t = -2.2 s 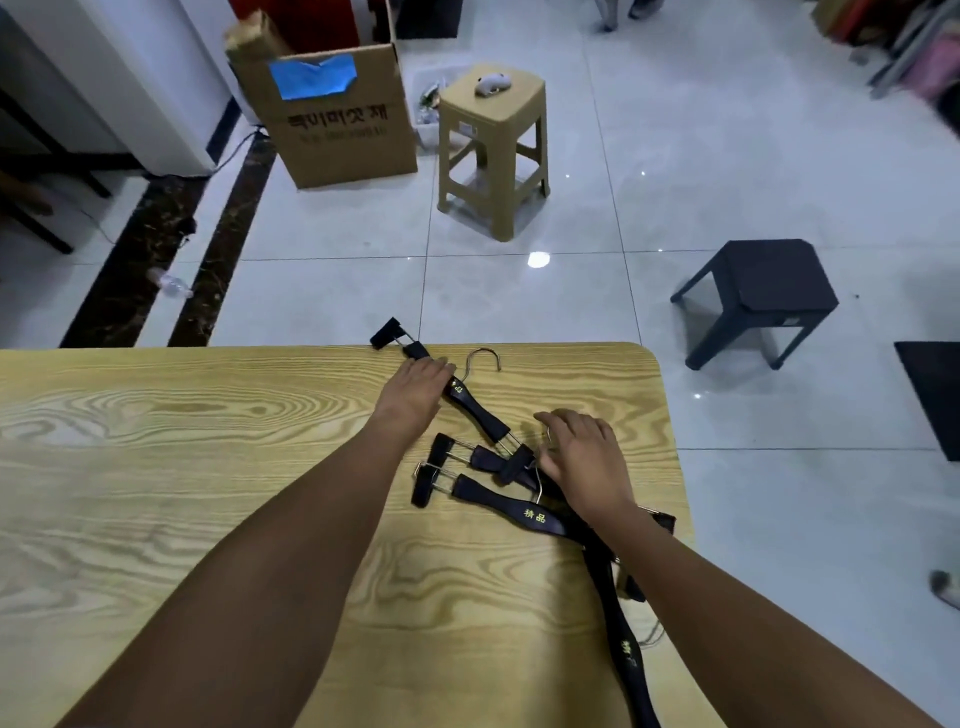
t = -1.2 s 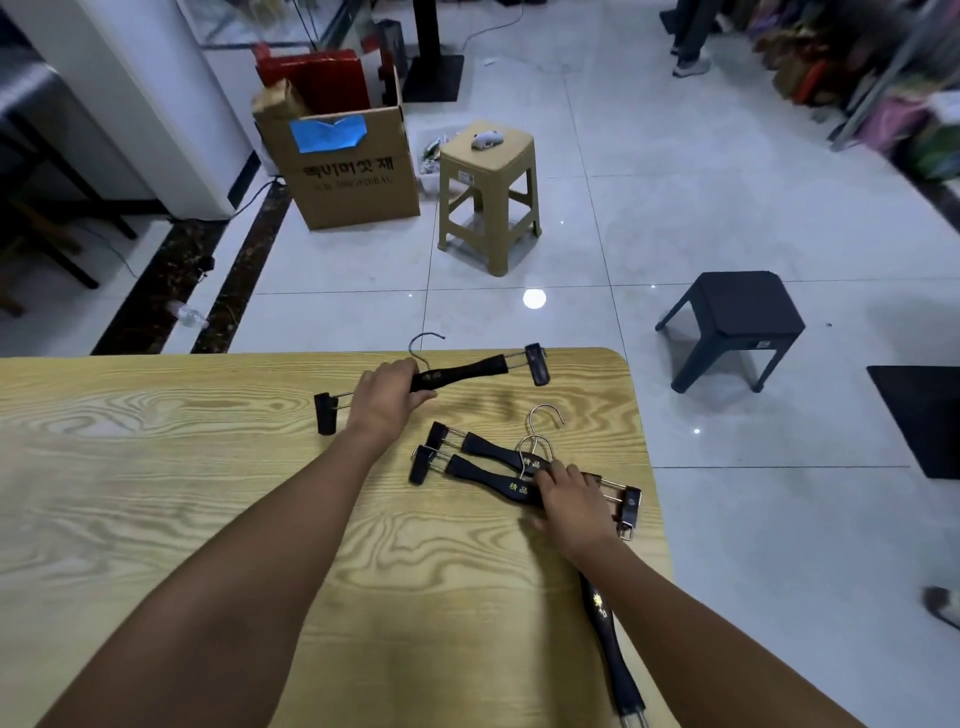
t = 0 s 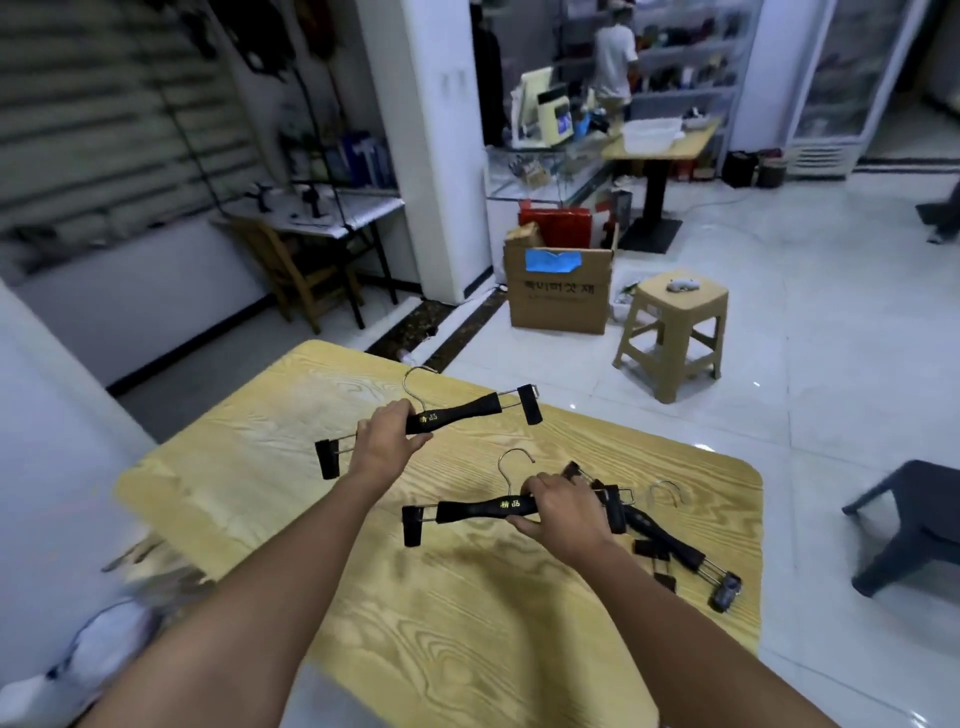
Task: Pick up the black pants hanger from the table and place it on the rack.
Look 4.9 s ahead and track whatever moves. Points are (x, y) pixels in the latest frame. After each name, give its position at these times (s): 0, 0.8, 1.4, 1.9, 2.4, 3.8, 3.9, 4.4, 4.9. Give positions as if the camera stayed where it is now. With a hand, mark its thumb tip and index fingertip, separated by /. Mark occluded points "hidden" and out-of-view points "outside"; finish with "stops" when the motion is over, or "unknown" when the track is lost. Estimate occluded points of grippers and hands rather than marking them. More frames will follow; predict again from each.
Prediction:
black pants hanger with clips: (429, 420) outside hidden hidden hidden hidden hidden hidden hidden
black pants hanger with clips: (510, 506) outside outside hidden hidden hidden hidden hidden hidden
left hand: (429, 430)/(413, 421) outside unknown
right hand: (505, 509)/(526, 489) outside outside unknown

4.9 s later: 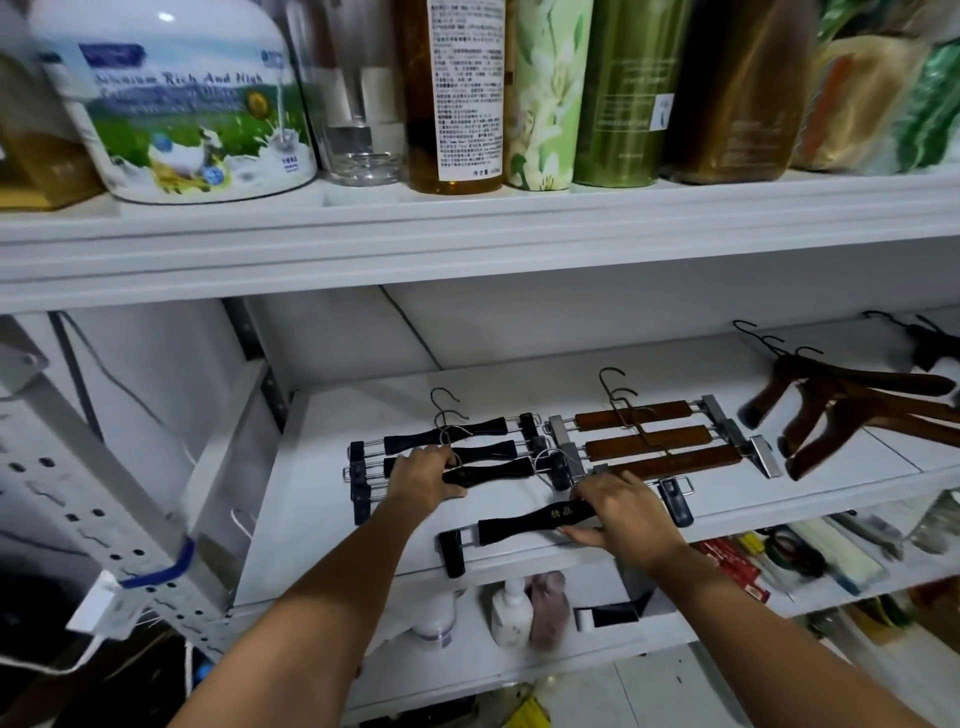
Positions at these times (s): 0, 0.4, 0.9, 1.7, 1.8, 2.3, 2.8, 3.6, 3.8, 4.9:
black pants hanger with clips: (459, 477) (464, 492) (459, 486) (454, 467) (453, 466) (452, 455) (452, 455) hidden hidden hidden
black pants hanger with clips: (561, 515) (493, 511) (467, 512) (461, 487) (459, 487) (475, 477) (475, 477) hidden hidden hidden
left hand: (465, 486)/(451, 459) (446, 467)/(437, 452) (442, 501)/(417, 464) (440, 477)/(414, 441) (439, 473)/(413, 435) (588, 421)/(581, 378) outside unknown
right hand: (563, 532)/(578, 513) (485, 521)/(502, 496) (456, 513)/(490, 460) (446, 478)/(486, 427) (458, 480)/(490, 418) (632, 432)/(629, 397) outside unknown

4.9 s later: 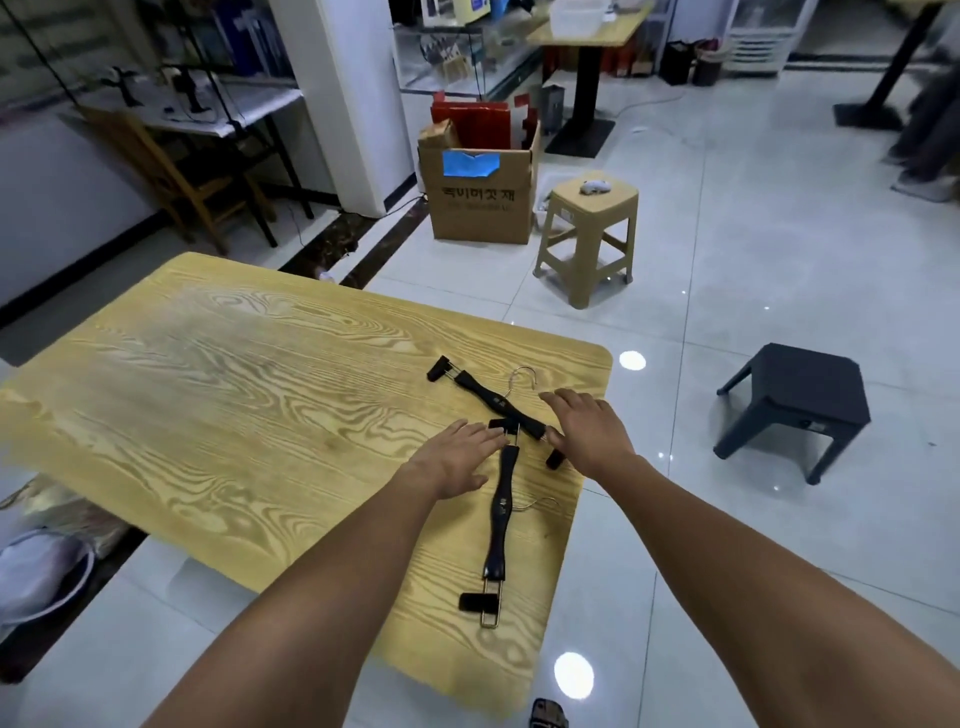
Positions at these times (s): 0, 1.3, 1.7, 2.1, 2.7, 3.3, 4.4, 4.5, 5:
black pants hanger with clips: (499, 405) (495, 403) (490, 375) (468, 347) (173, 392) hidden hidden hidden hidden
black pants hanger with clips: (501, 509) (490, 509) (476, 499) (440, 472) (186, 543) outside hidden hidden hidden
left hand: (487, 471)/(508, 427) (458, 518)/(477, 495) (464, 497)/(467, 473) (439, 472)/(433, 456) (172, 560)/(155, 542) unknown
right hand: (546, 422)/(542, 386) (528, 432)/(524, 411) (516, 390)/(518, 379) (475, 353)/(495, 344) (179, 399)/(218, 370) unknown

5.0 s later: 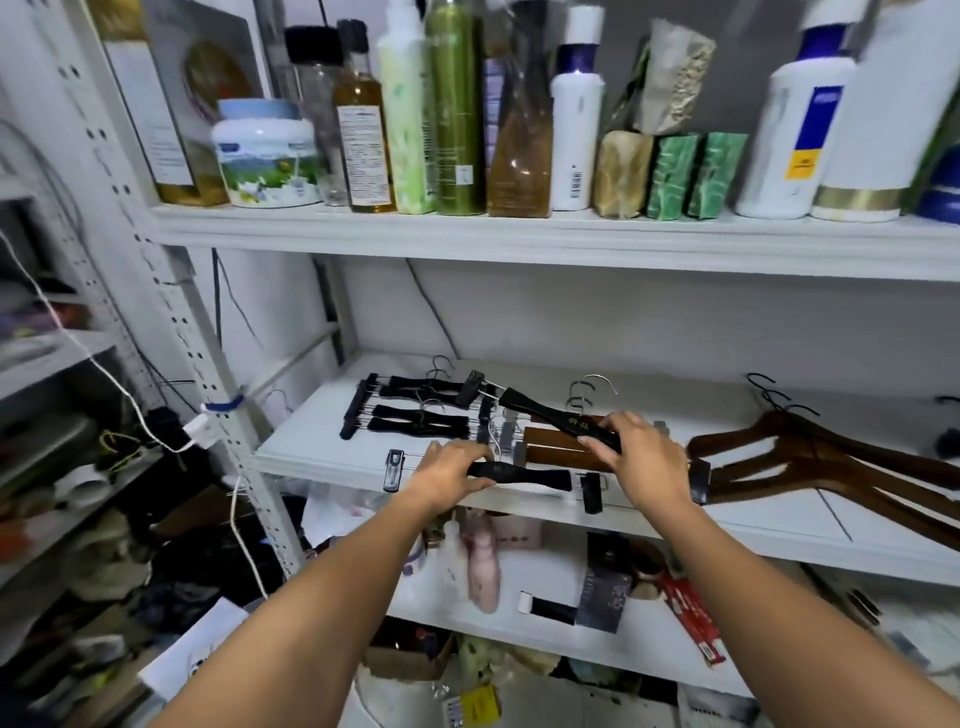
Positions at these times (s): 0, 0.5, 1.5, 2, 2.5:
black pants hanger with clips: (573, 425) (475, 400) (448, 421) (390, 455) (396, 451)
black pants hanger with clips: (497, 473) (429, 454) (416, 451) stops
left hand: (493, 478)/(491, 453) (410, 445)/(414, 427) (359, 403)/(365, 410) (372, 434)/(381, 417) (364, 423)/(386, 412)
right hand: (581, 433)/(603, 421) (477, 403)/(500, 399) (452, 425)/(478, 420) (390, 460)/(414, 453) (400, 435)/(432, 459)

